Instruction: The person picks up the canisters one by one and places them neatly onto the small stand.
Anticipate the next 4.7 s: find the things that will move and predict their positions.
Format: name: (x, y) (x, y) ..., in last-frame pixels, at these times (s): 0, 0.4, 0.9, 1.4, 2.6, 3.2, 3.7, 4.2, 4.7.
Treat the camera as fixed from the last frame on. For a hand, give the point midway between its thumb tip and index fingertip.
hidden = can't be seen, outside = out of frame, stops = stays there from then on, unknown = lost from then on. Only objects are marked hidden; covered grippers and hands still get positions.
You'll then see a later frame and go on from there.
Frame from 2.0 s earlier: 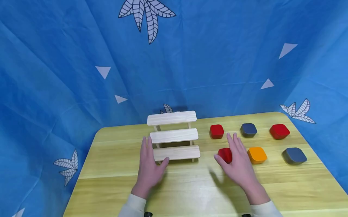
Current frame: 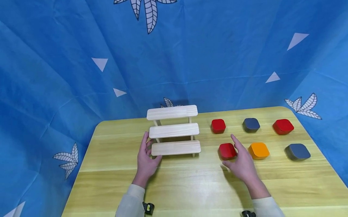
red square canister: (227, 151) (227, 151) (227, 151) (228, 151) (227, 151) (223, 149) (218, 146) (213, 145) (207, 144)
right hand: (228, 147) (229, 148) (228, 148) (228, 147) (228, 147) (226, 145) (221, 143) (215, 142) (208, 142)

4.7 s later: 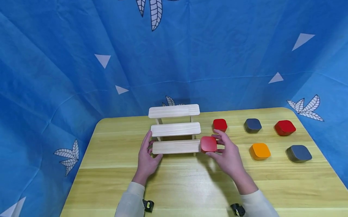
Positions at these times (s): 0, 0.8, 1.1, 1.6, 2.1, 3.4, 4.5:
red square canister: (209, 144) (197, 145) (194, 145) (189, 145) (185, 146) (175, 145) (168, 146)
right hand: (210, 142) (199, 142) (195, 142) (191, 142) (186, 143) (177, 143) (170, 143)

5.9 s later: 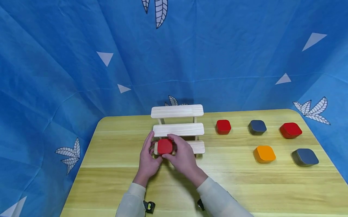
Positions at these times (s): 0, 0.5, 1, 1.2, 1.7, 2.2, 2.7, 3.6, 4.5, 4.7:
right hand: (167, 144) (166, 144) (167, 145) (167, 144) (170, 142) (181, 138) (191, 133) (201, 129) (208, 129) (210, 129)

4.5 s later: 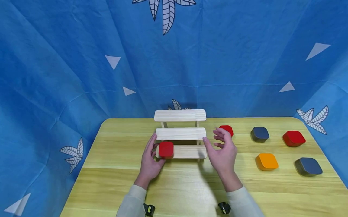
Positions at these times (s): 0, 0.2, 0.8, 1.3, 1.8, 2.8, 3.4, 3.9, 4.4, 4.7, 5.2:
right hand: (210, 133) (212, 133) (218, 133) (221, 133) (223, 132) (226, 131) (228, 129) stops

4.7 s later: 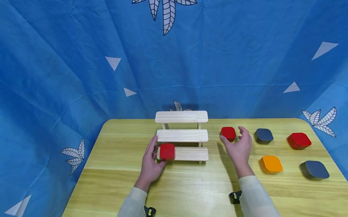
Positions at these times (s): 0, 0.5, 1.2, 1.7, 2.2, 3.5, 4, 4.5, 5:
red square canister: (228, 134) (228, 134) (228, 134) (228, 134) (228, 134) (227, 133) (226, 135) (224, 137) (221, 140)
right hand: (231, 131) (231, 130) (229, 130) (229, 131) (230, 130) (229, 131) (228, 132) (226, 134) (222, 138)

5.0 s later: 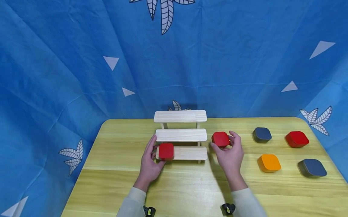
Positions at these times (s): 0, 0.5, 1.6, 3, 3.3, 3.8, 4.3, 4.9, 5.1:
red square canister: (220, 139) (219, 142) (214, 147) (202, 150) (200, 150) stops
right hand: (221, 137) (220, 140) (215, 144) (202, 146) (200, 147) (199, 147) (200, 148) (203, 148) (207, 147)

